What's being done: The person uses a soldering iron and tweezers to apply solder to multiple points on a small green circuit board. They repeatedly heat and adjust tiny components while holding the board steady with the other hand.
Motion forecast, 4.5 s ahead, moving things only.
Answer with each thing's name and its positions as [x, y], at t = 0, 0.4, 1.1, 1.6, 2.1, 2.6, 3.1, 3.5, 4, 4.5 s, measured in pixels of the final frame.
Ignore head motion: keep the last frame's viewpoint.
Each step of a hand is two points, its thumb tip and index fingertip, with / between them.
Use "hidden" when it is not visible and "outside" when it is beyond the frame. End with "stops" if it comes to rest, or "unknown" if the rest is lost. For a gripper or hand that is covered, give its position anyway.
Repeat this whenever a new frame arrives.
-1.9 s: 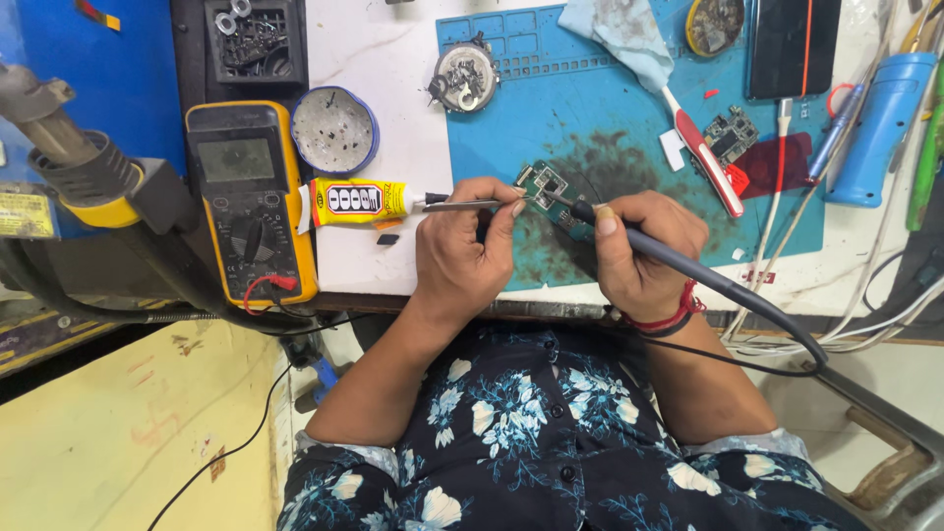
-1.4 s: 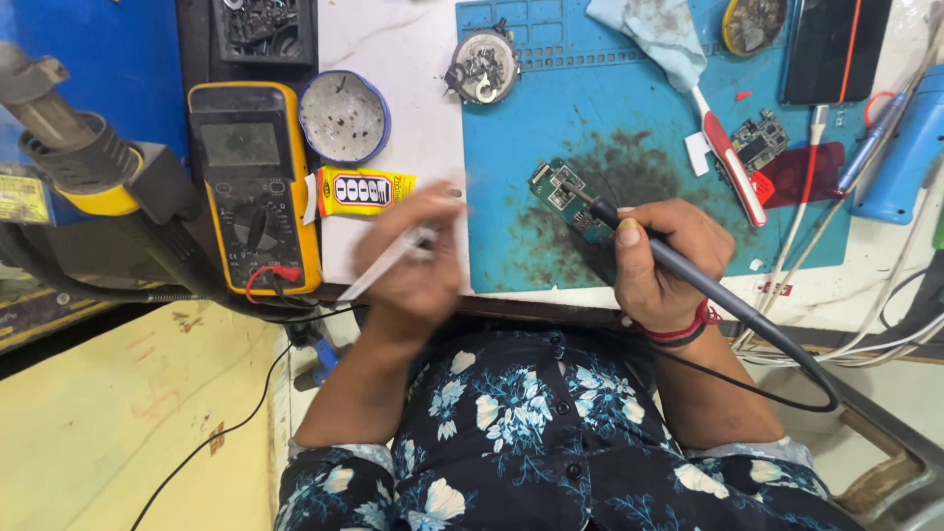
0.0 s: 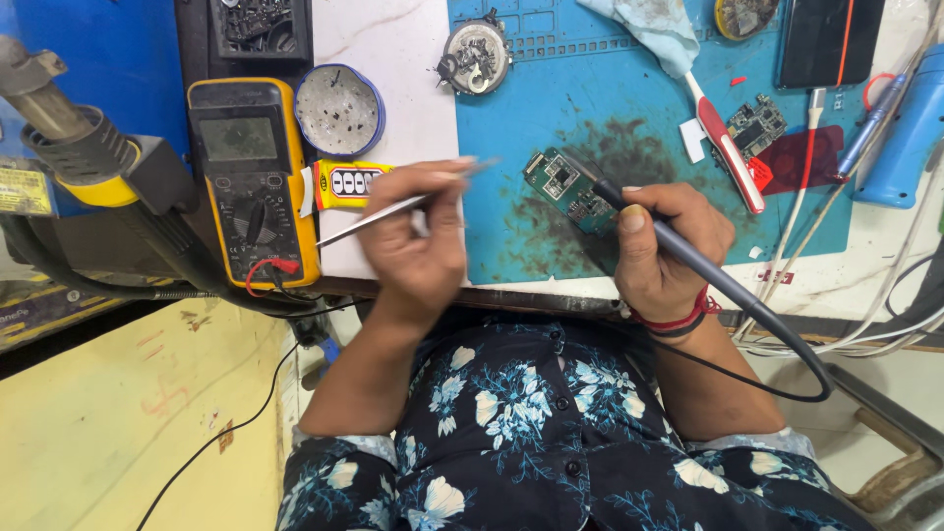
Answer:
metal tweezers: [401, 207] [468, 192] [479, 188] stops
left hand: [452, 183]/[438, 177] [518, 184]/[507, 176] [528, 181]/[521, 177] stops
right hand: [631, 203]/[634, 194] [637, 205]/[636, 212] [615, 202]/[621, 214] stops

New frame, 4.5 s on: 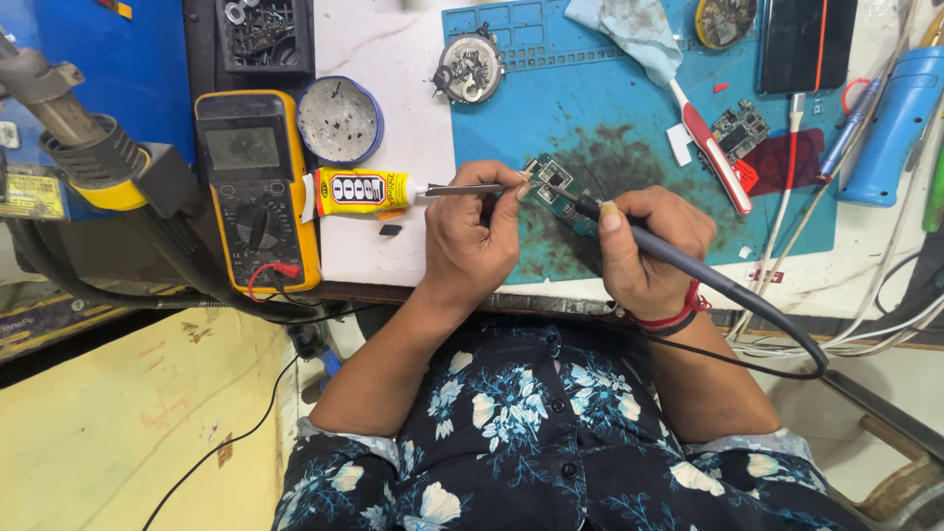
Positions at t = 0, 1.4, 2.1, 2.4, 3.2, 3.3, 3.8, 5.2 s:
grey soldering iron: [659, 249] [659, 252] [656, 251] [660, 250] [661, 256] [665, 247] [588, 237] [657, 250]
right hand: [608, 203]/[615, 215] [607, 207]/[616, 219] [606, 208]/[615, 218] [608, 207]/[618, 220] [614, 209]/[620, 216] [621, 208]/[625, 196] [566, 211]/[562, 169] [611, 214]/[613, 221]

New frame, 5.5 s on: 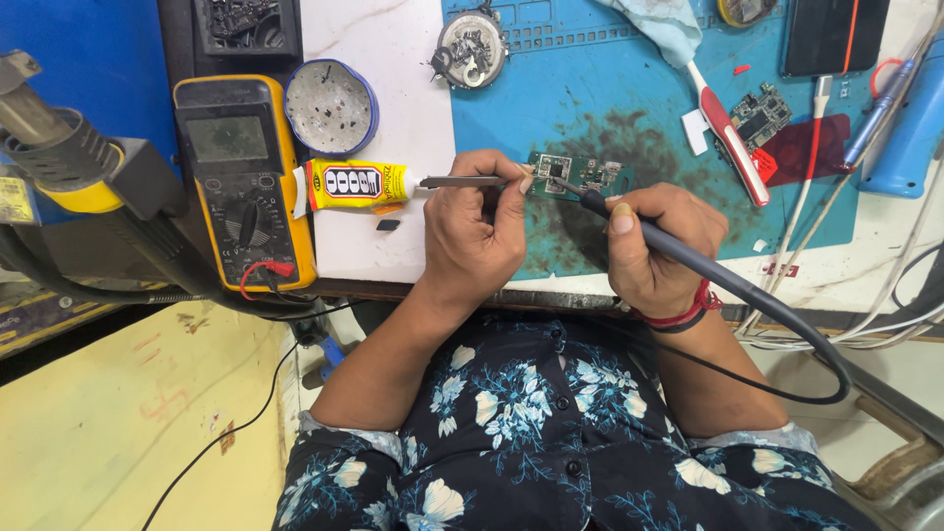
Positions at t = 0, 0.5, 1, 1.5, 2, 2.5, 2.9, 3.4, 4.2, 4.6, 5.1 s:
grey soldering iron: [668, 243] [669, 244] [678, 241] [684, 224] [677, 225] [678, 228] [675, 226] [658, 249] [662, 238] [654, 250] [670, 234]
right hand: [620, 204]/[620, 211] [623, 204]/[622, 210] [629, 200]/[635, 194] [628, 201]/[646, 179] [621, 192]/[626, 195] [622, 193]/[627, 197] [616, 194]/[622, 198] [590, 210]/[608, 200] [607, 203]/[616, 206] [591, 211]/[605, 207] [614, 197]/[626, 189]

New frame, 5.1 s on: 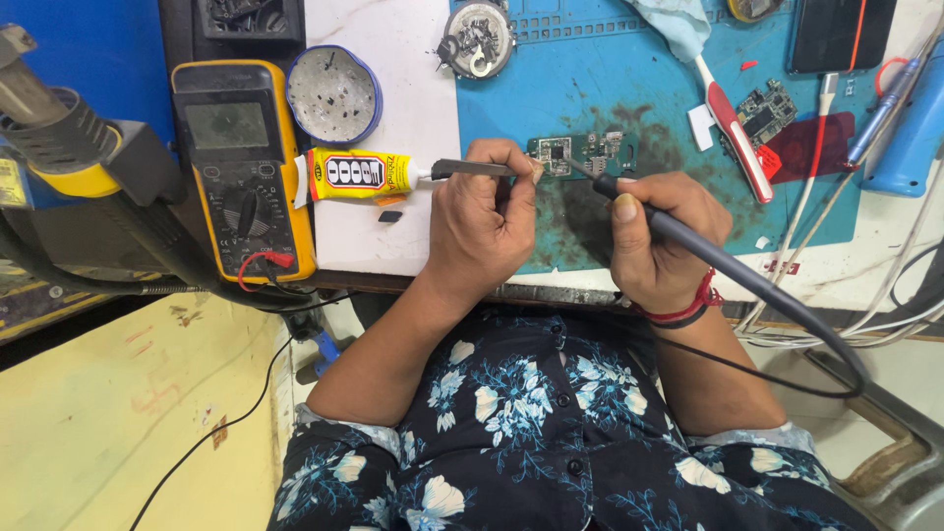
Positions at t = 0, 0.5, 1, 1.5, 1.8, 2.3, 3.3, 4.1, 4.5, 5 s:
grey soldering iron: [671, 230] [660, 231] [641, 243] [606, 192] [613, 206] [642, 223] [641, 264] [657, 243] [652, 253] [661, 240]
small green circuit board: [580, 155] [578, 154] [575, 145] [570, 146] [575, 163] [570, 179] [573, 176] [575, 167] stops
right hand: [616, 192]/[628, 184] [602, 194]/[616, 190] [594, 197]/[605, 183] [586, 180]/[595, 139] [581, 175]/[596, 150] [598, 187]/[623, 163] [577, 211]/[590, 199] [613, 192]/[627, 181] [598, 202]/[612, 201] [616, 185]/[628, 177]

